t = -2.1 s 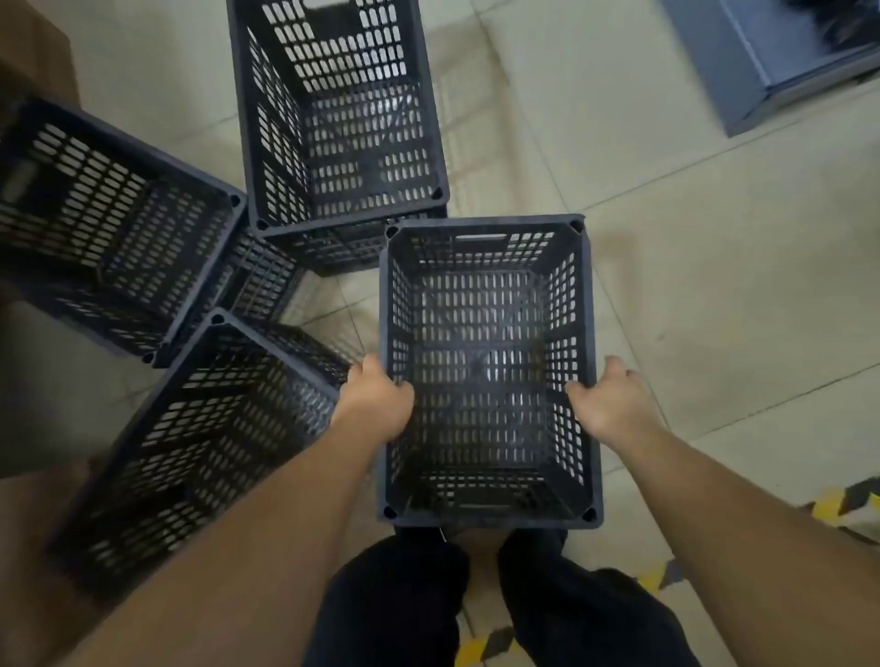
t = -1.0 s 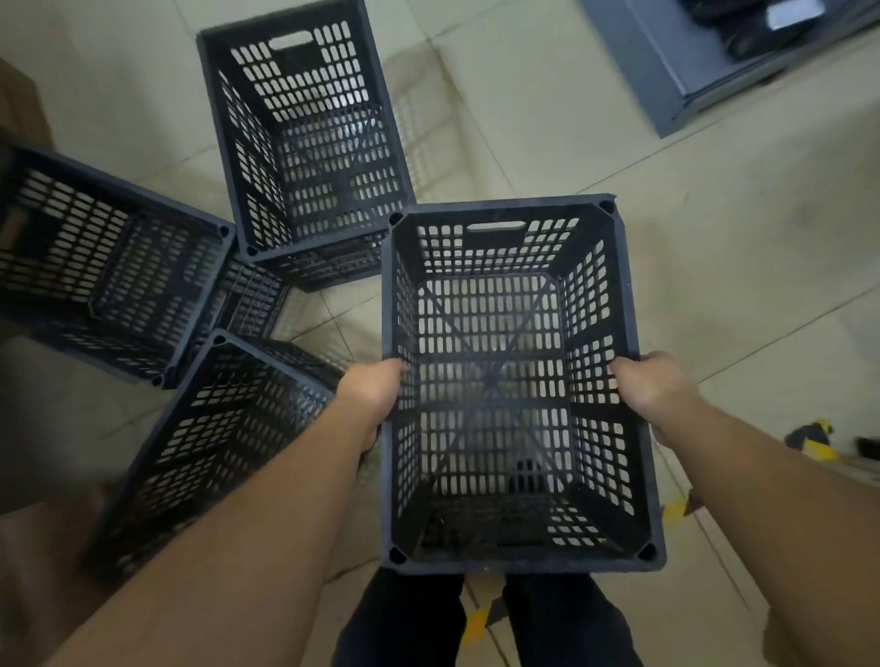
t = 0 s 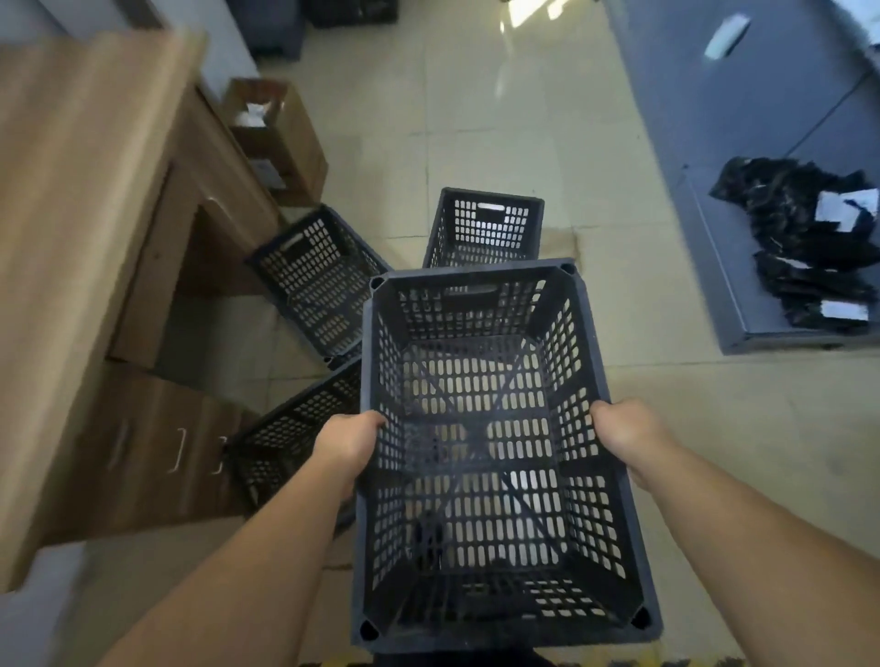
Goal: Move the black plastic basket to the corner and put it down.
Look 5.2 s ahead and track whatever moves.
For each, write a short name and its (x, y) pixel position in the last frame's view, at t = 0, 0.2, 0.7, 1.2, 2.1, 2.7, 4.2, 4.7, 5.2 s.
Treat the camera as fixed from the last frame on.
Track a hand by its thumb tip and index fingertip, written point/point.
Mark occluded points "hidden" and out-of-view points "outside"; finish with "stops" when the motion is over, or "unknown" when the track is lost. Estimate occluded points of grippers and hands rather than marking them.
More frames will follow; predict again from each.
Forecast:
black plastic basket: (490, 451) (466, 468) (342, 590) outside outside outside outside outside outside
left hand: (381, 416)/(376, 430) (341, 454)/(341, 470) (193, 643)/(212, 660) outside outside outside outside outside outside
right hand: (598, 403)/(595, 428) (566, 401)/(568, 427) (416, 470)/(435, 485) (300, 585)/(330, 585) outside outside outside outside outside

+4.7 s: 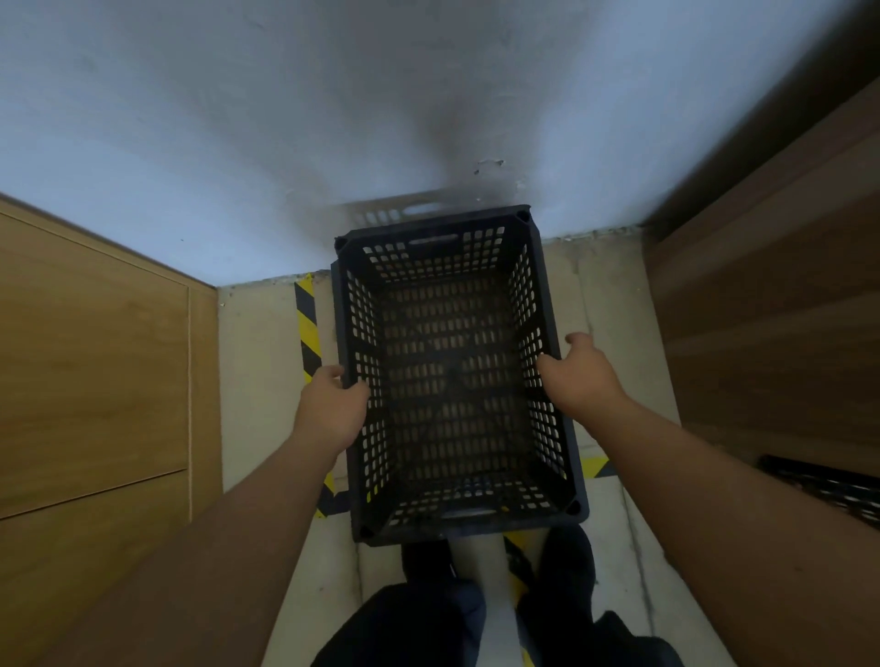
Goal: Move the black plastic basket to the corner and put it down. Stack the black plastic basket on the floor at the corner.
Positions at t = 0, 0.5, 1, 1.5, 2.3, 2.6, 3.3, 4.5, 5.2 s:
black plastic basket: (454, 378) (481, 388) stops
black plastic basket: (825, 488) (825, 488) (825, 488) (825, 488) (825, 488) (825, 488) (825, 488) (799, 639) outside
left hand: (361, 380)/(341, 368) (421, 404)/(389, 356) (636, 455)/(588, 351) outside outside outside outside outside outside
right hand: (545, 358)/(572, 340) (686, 386)/(715, 350) outside outside outside outside outside outside outside

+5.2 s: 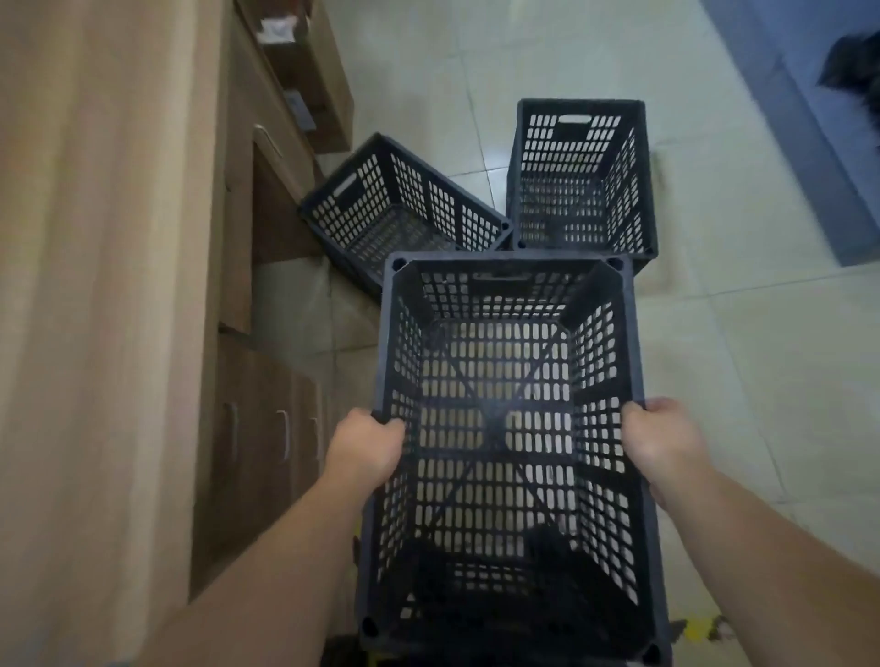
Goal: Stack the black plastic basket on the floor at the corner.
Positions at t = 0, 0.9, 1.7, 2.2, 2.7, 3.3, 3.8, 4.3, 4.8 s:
black plastic basket: (509, 447) outside outside hidden hidden outside outside outside outside
left hand: (395, 418)/(382, 428) outside outside outside outside outside outside outside outside
right hand: (628, 410)/(619, 422) (728, 497)/(744, 538) outside outside outside outside outside outside outside

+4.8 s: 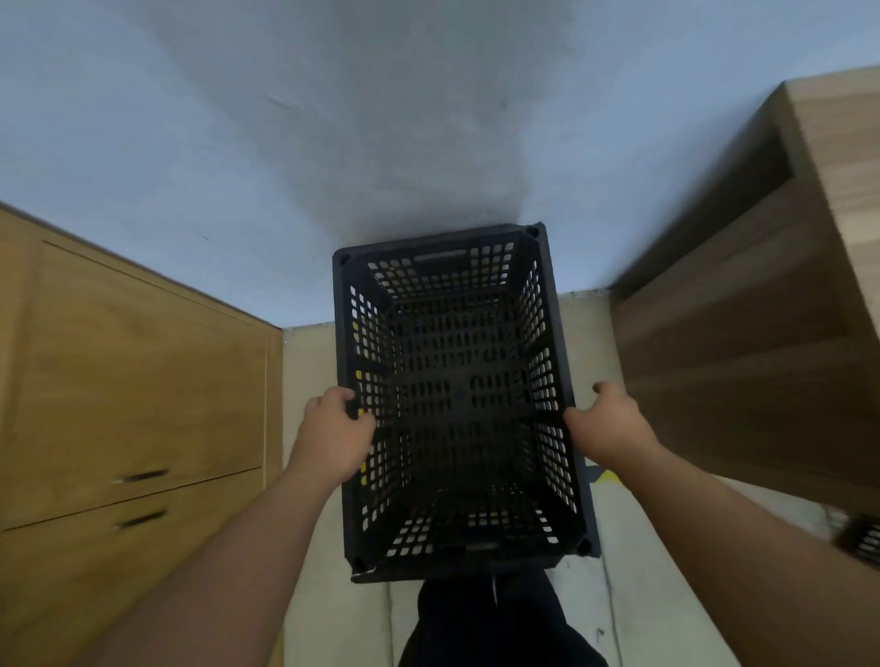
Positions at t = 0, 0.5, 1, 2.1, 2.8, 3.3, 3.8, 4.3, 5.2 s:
black plastic basket: (459, 402) (476, 421) stops
left hand: (365, 413)/(350, 389) (465, 391)/(460, 347) (793, 520)/(787, 443) unknown
right hand: (568, 411)/(597, 389) (647, 435)/(680, 407) outside unknown

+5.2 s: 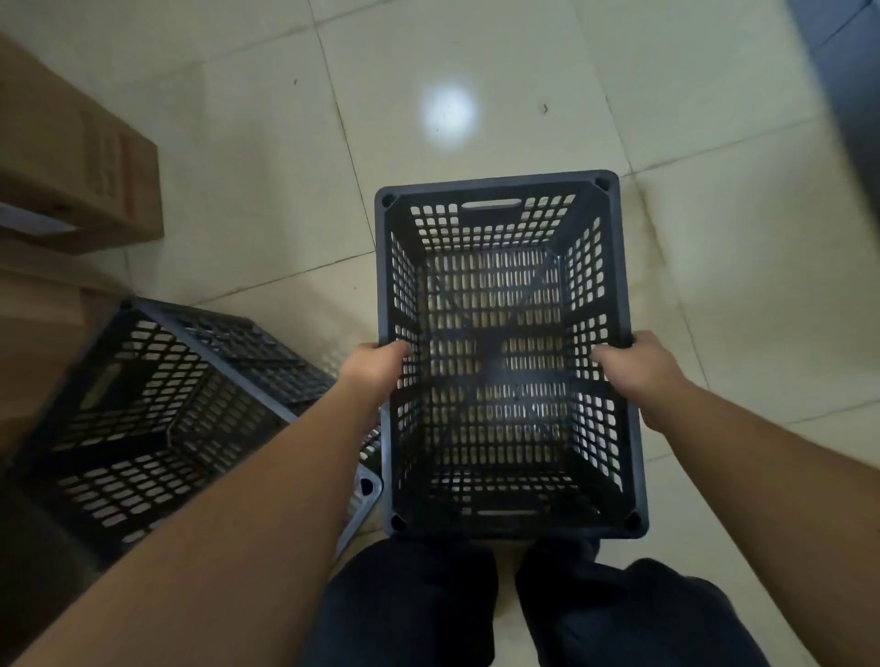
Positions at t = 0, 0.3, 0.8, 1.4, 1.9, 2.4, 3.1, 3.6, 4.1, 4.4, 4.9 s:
black plastic basket: (506, 355) (527, 345) (563, 386) (231, 594) hidden hidden hidden hidden hidden hidden hidden
left hand: (406, 347)/(395, 356) (408, 344)/(411, 358) (342, 350)/(346, 376) unknown
right hand: (596, 351)/(616, 346) (643, 339)/(665, 338) (818, 316)/(834, 350) unknown

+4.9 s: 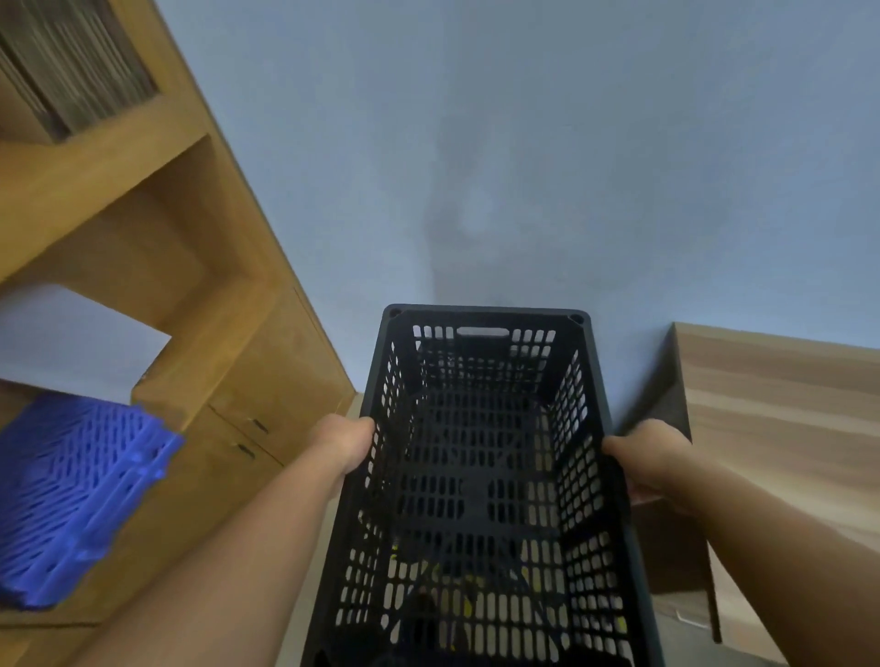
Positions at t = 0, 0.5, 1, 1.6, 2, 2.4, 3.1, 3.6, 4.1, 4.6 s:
black plastic basket: (481, 488) (434, 391) (440, 358) (442, 357) (462, 364) (462, 364) (462, 364) (462, 364) hidden hidden
left hand: (365, 422)/(366, 443) (371, 357)/(366, 369) (375, 343)/(374, 353) (370, 345)/(369, 345) (418, 334)/(416, 317) (497, 320)/(500, 305) outside outside outside outside
right hand: (608, 445)/(615, 463) (559, 392)/(562, 414) (549, 369)/(553, 390) (548, 372)/(557, 379) (578, 371)/(596, 373) (642, 391)/(651, 411) outside unknown

